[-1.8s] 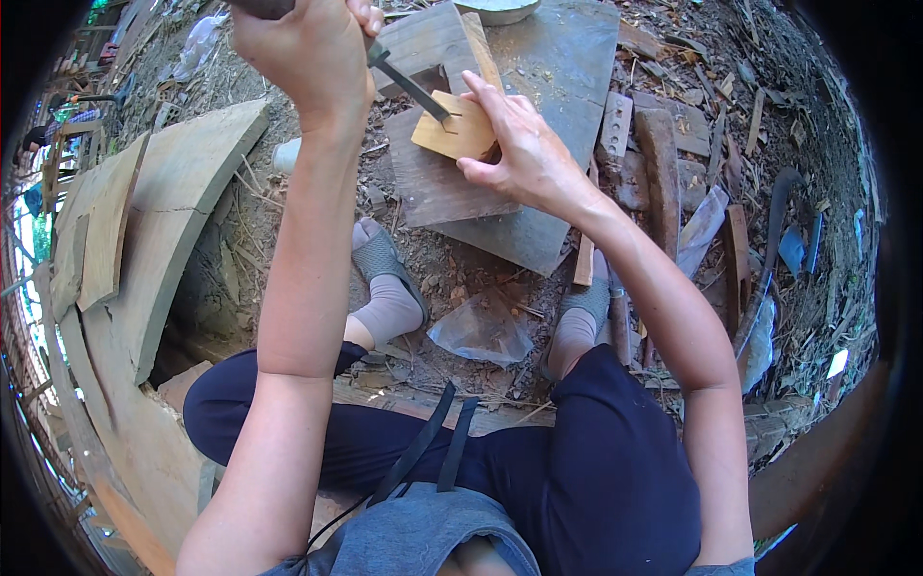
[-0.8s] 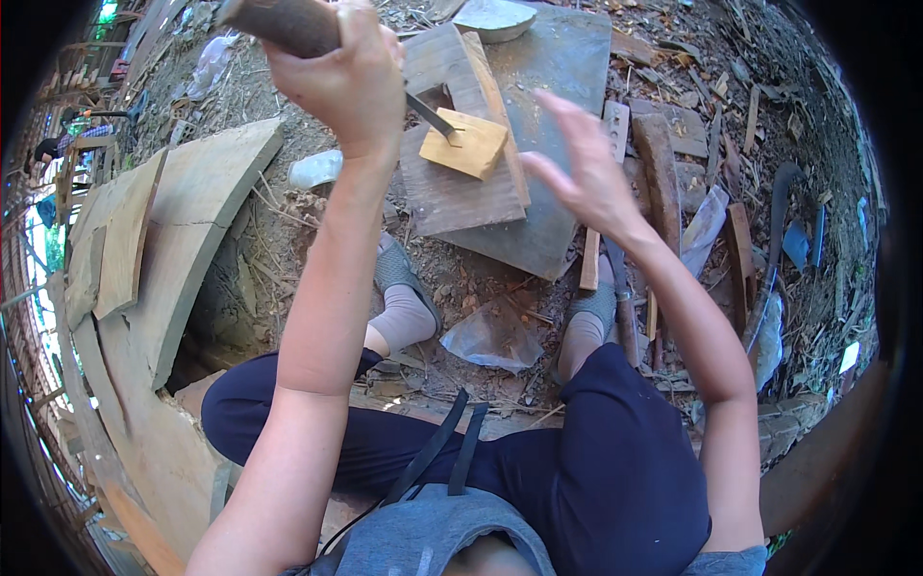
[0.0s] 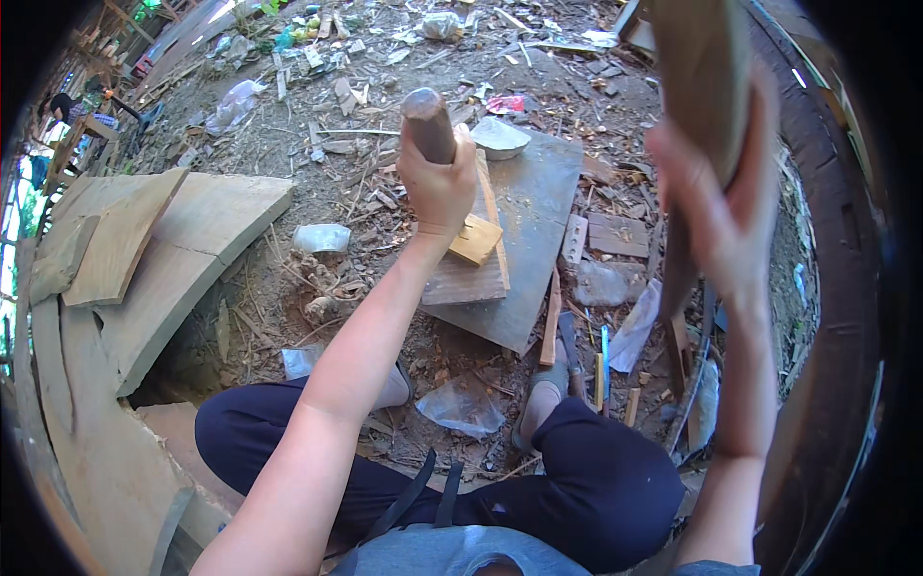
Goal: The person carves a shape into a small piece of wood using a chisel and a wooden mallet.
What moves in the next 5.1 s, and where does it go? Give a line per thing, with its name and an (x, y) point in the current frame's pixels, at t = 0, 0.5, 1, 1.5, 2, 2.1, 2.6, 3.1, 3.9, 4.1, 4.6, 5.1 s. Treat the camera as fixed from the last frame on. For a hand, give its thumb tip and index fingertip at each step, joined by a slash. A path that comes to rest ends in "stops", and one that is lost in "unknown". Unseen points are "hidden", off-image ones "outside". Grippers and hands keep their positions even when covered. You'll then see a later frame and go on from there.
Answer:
wooden-handled chisel: (437, 147) (445, 140) (444, 150) (442, 160) (454, 146) (369, 159) (368, 185) (401, 177) (421, 172) (418, 171) (423, 171) (449, 166)
long wooden mallet: (695, 130) (720, 125) (626, 273) (609, 279) stops
left hand: (457, 128)/(442, 132) (469, 132)/(446, 113) (470, 138)/(448, 125) (458, 120)/(442, 133) (464, 99)/(451, 105) (356, 98)/(343, 111) (340, 125)/(332, 144) (389, 114)/(373, 132) (419, 109)/(414, 130) (412, 111)/(410, 131) (409, 105)/(408, 123) (442, 108)/(437, 113)
right hand: (654, 152)/(687, 76) (537, 26)/outside (610, 284)/(640, 247) (457, 263)/(483, 213) (454, 264)/(477, 221) (450, 266)/(474, 220) (483, 274)/(458, 205) (460, 268)/(490, 193) (461, 272)/(484, 201) (459, 274)/(482, 205) (472, 264)/(483, 197) (484, 266)/(482, 203)

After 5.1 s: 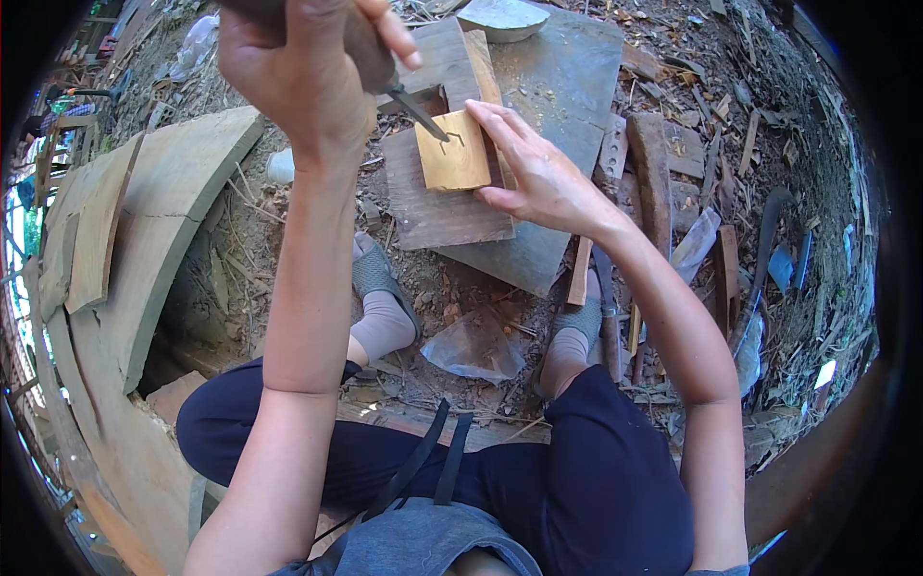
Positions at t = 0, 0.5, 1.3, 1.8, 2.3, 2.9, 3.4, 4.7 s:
wooden-handled chisel: (368, 60) (383, 53) (361, 68) (371, 67) (381, 60) (400, 45) (358, 64) (372, 57)
left hand: outside outside (174, 53)/(329, 7) (200, 30)/(348, 3) (231, 2)/outside outside (193, 31)/(328, 6) outside

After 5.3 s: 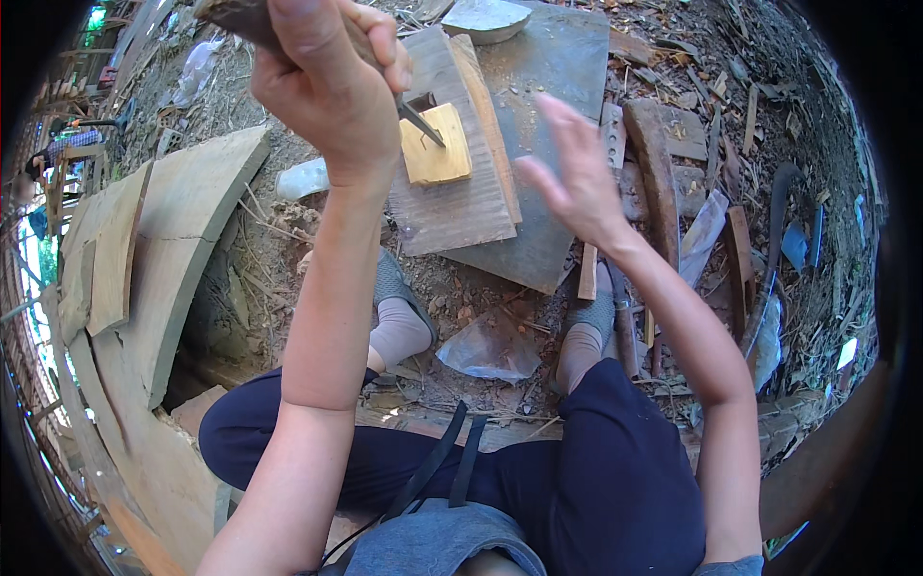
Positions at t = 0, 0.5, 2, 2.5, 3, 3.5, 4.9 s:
wooden-handled chisel: (361, 72) (364, 58) (318, 96) (321, 92) (325, 87) (324, 90) (405, 20)
long wooden mallet: (659, 194) (663, 196) (586, 176) (587, 176) (590, 178) (595, 180) hidden
left hand: (266, 5)/(360, 12) outside/(385, 5) (284, 26)/(296, 46) (283, 19)/(305, 51) (281, 11)/(304, 49) (288, 14)/(307, 51) outside/(427, 0)
right hand: (535, 164)/(555, 102) (653, 213)/(682, 198) (578, 205)/(598, 152) stops

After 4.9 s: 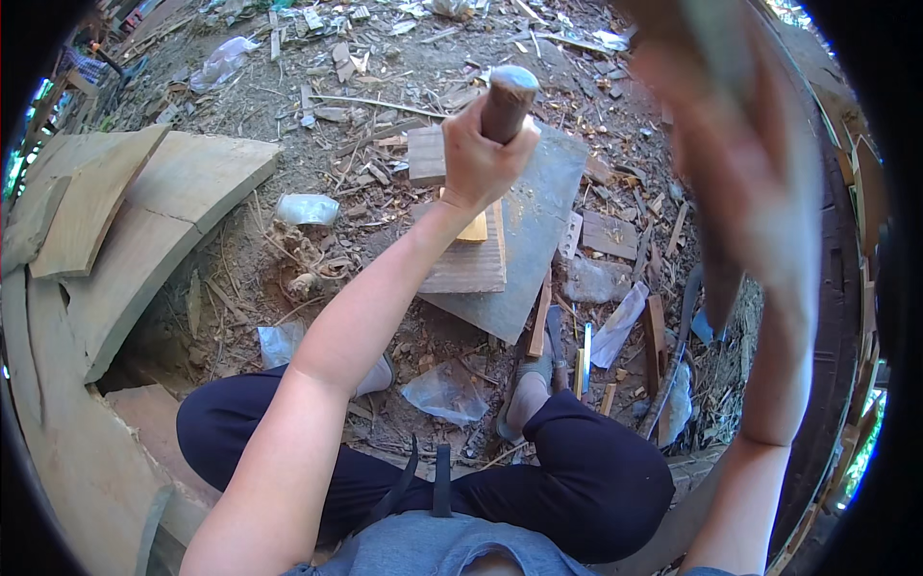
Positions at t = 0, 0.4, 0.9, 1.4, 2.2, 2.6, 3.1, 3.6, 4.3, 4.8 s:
wooden-handled chisel: (498, 127) (510, 126) (494, 129) (460, 129) (439, 110) (398, 140) (372, 120) (404, 138) (430, 123) (427, 157)
long wooden mallet: (714, 108) (693, 123) (613, 134) (593, 273) (626, 262) stops
left hand: (527, 121)/(515, 120) (535, 125)/(527, 115) (524, 130)/(511, 124) (497, 120)/(489, 120) (464, 78)/(453, 84) (399, 78)/(390, 97) (350, 43)/(353, 69) (375, 82)/(374, 75) (411, 80)/(419, 58) (432, 99)/(406, 93)
right hand: (627, 109)/(632, 39) (657, 88)/(653, 38) (594, 164)/(600, 96) (581, 292)/(603, 272) (441, 243)/(455, 184) (440, 243)/(456, 183) (443, 250)/(461, 180) (459, 246)/(498, 177) (468, 249)/(479, 183) (447, 253)/(486, 188)

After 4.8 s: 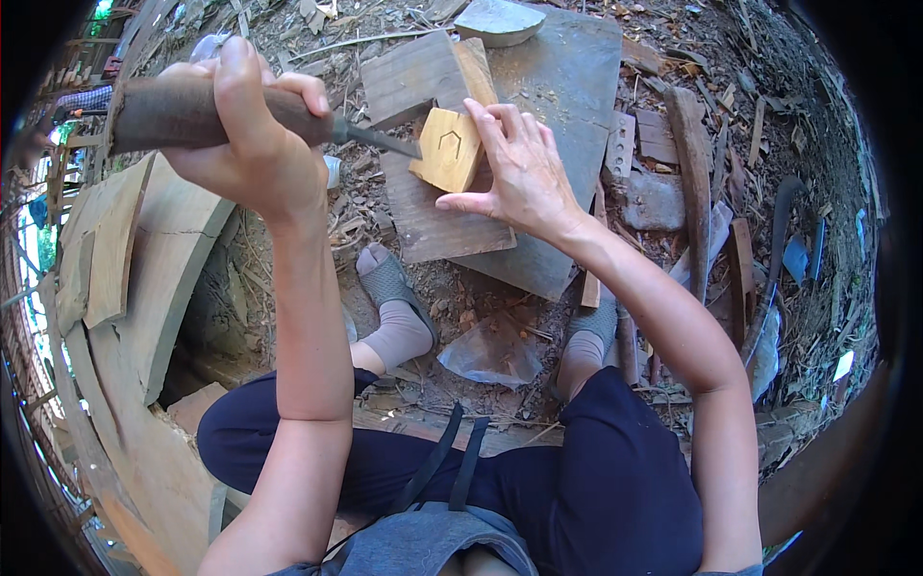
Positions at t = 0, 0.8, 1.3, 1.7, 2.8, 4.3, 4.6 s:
wooden-handled chisel: (291, 121) (316, 104) (303, 107) (306, 98) (307, 100) (327, 92) (327, 93)
left hand: (249, 50)/(215, 67) (282, 50)/(254, 45) (262, 55)/(246, 48) (260, 49)/(242, 44) (261, 52)/(245, 42) (296, 31)/(285, 42) (318, 34)/(299, 40)
right hand: (446, 201)/(475, 106) (450, 195)/(472, 109) (448, 195)/(469, 110) (449, 196)/(471, 112) (449, 196)/(468, 111) (451, 194)/(471, 109) (582, 154)/(614, 109)

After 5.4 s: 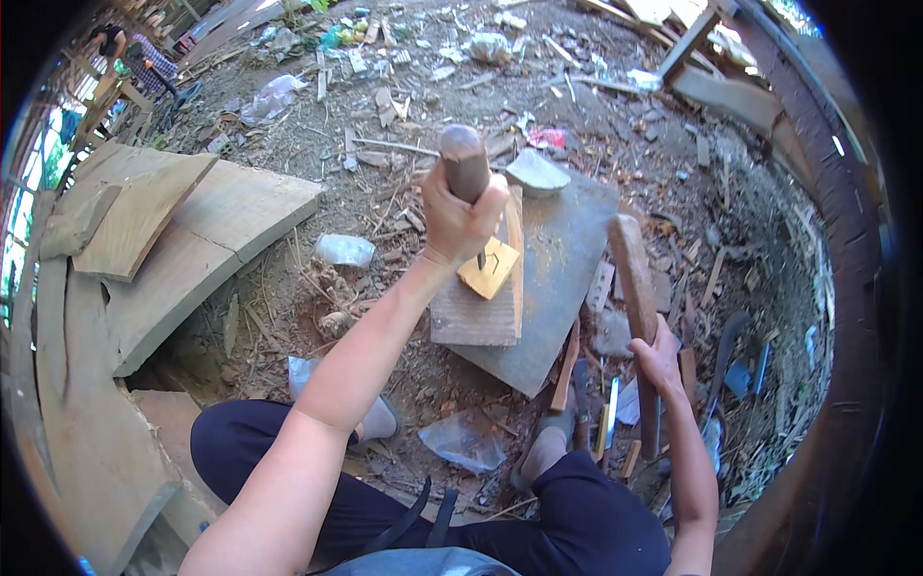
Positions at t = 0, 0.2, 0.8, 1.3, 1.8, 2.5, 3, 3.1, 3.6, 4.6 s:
wooden-handled chisel: (469, 187) (468, 185) (481, 172) (498, 177) (468, 187) (433, 227) (386, 263) (392, 270) (378, 229) (421, 209)
long wooden mallet: (643, 324) (703, 228) (857, 165) (659, 274) (634, 326) (614, 322) stops
small yellow wood block: (489, 268) (489, 268) (489, 268) (489, 268) (489, 268) (468, 271) stops
left hand: (487, 178)/(482, 182) (492, 182)/(479, 180) (503, 173)/(492, 167) (514, 176)/(505, 164) (491, 184)/(480, 180) (462, 210)/(449, 204) (368, 227)/(357, 231) (369, 236)/(371, 243) (353, 183)/(366, 201) (418, 162)/(414, 174)
right hand: (632, 341)/(645, 312) (678, 269)/(696, 193) outside (586, 221)/(611, 116) (618, 332)/(646, 307) (458, 299)/(484, 232) (452, 300)/(482, 234) stops

